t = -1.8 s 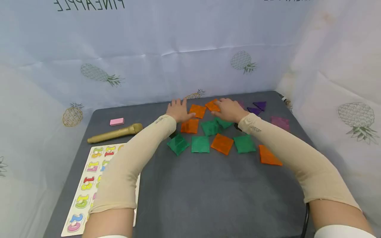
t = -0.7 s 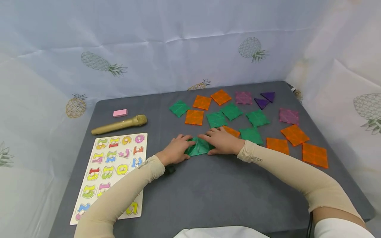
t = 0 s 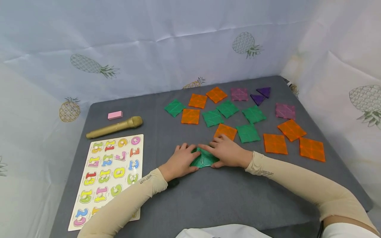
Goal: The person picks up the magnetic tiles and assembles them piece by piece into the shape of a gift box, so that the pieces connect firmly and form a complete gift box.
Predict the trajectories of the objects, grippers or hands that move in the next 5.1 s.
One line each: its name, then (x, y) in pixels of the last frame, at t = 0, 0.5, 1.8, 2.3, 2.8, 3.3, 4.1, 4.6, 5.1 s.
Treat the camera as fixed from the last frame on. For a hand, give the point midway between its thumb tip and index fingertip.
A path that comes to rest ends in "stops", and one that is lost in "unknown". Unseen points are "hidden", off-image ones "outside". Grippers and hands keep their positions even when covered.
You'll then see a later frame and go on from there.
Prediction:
green square magnetic tile: (196, 159) (190, 157) (190, 157) (190, 157) (190, 157) (190, 157) (190, 157) (188, 152) (193, 158)
orange square magnetic tile: (190, 116) (191, 117) (193, 138) (190, 138) (190, 138) (190, 138) (190, 138) (189, 135) (192, 140)
orange square magnetic tile: (226, 133) (224, 134) (208, 137) (209, 137) (209, 137) (209, 137) (209, 137) (208, 135) (210, 138)
green square magnetic tile: (174, 108) (174, 108) (174, 108) (174, 108) (177, 107) (184, 120) (190, 121) (189, 119) (191, 124)
left hand: (200, 163) (191, 117) (194, 140) (189, 122) (179, 107) (186, 119) (191, 122) (189, 120) (192, 130)
right hand: (204, 159) (221, 131) (204, 137) (212, 115) (213, 117) (207, 118) (204, 120) (204, 119) (206, 126)

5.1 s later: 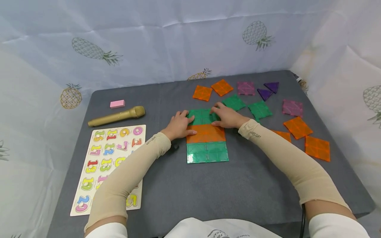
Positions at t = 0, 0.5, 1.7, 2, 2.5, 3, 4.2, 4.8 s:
green square magnetic tile: (197, 153) (195, 137) stops
green square magnetic tile: (217, 151) (214, 135) stops
orange square magnetic tile: (196, 134) (194, 120) stops
orange square magnetic tile: (215, 133) (212, 119) stops
green square magnetic tile: (196, 118) (196, 117) (193, 105) stops
green square magnetic tile: (212, 117) (212, 116) (210, 104) stops
orange square magnetic tile: (202, 93) (202, 93) (199, 109) (200, 162) (201, 172) (202, 171) (201, 156) (201, 156)
green square magnetic tile: (235, 102) (235, 102) (225, 129) (220, 158) (220, 172) (219, 170) (217, 155) (217, 155)
green square magnetic tile: (253, 127) (253, 127) (253, 127) (253, 127) (253, 127) (253, 127) (248, 125) (229, 116)
left hand: (196, 124) (196, 125) (198, 113) (199, 165) (202, 179) (204, 175) (205, 159) unknown
right hand: (211, 120) (211, 119) (224, 130) (220, 163) (217, 177) (215, 175) (241, 126) (224, 118)

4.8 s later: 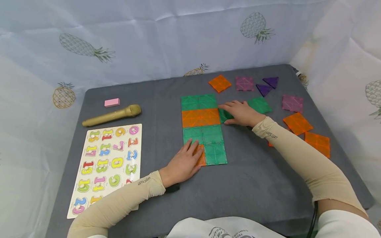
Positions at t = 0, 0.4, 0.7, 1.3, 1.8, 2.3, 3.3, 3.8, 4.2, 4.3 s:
green square magnetic tile: (259, 106) (257, 106) (255, 106) (229, 132) stops
orange square magnetic tile: (220, 83) (220, 83) (220, 83) (220, 83) (217, 83) (201, 89) (172, 121) stops
orange square magnetic tile: (272, 143) (272, 143) (272, 143) (272, 143) (272, 143) (272, 143) (272, 143) (271, 134) (218, 121) (190, 129)

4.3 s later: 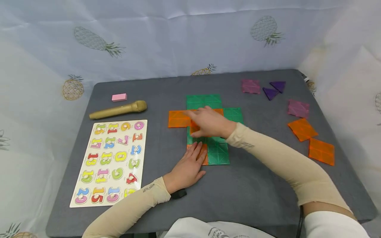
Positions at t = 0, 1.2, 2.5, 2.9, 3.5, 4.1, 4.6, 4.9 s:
orange square magnetic tile: (177, 119) (177, 119) (181, 115) (189, 112) stops
orange square magnetic tile: (198, 126) (177, 133) (180, 131) (189, 126) (188, 130) stops
left hand: (207, 162) (194, 149) (184, 137) (194, 138) (190, 140) (186, 147) (187, 154) (188, 152)
right hand: (189, 125) (227, 120) (205, 96) (205, 105) (231, 110) (239, 126) (236, 132) (229, 146)

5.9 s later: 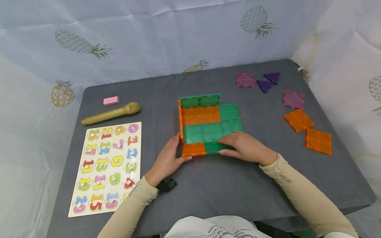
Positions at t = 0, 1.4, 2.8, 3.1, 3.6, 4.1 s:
orange square magnetic tile: (193, 149) (193, 142) stops
green square magnetic tile: (215, 147) (216, 139) stops
green square magnetic tile: (229, 112) (225, 109) (222, 108) stops
green square magnetic tile: (232, 128) (229, 125) (224, 125) stops
orange square magnetic tile: (299, 120) (299, 120) (268, 105) (202, 102) (186, 106) (188, 107)
left hand: (186, 145) (187, 134) (186, 136) stops
right hand: (219, 149) (233, 115) (265, 97) (198, 104) (182, 108) (235, 84)

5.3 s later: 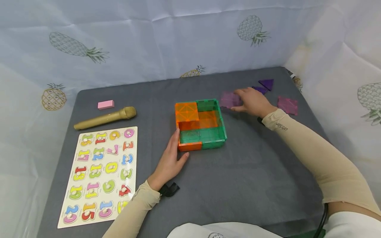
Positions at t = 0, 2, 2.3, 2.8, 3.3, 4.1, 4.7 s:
purple square magnetic tile: (230, 100) (208, 108) stops
purple square magnetic tile: (288, 106) (284, 104) (282, 106) (242, 102) (186, 133) (190, 131) (190, 131)
orange square magnetic tile: (312, 145) (312, 145) (312, 145) (312, 145) (312, 145) (306, 142) (264, 125)
right hand: (234, 101) (278, 104) (279, 106) (238, 101) (177, 131) (293, 139) (259, 125)

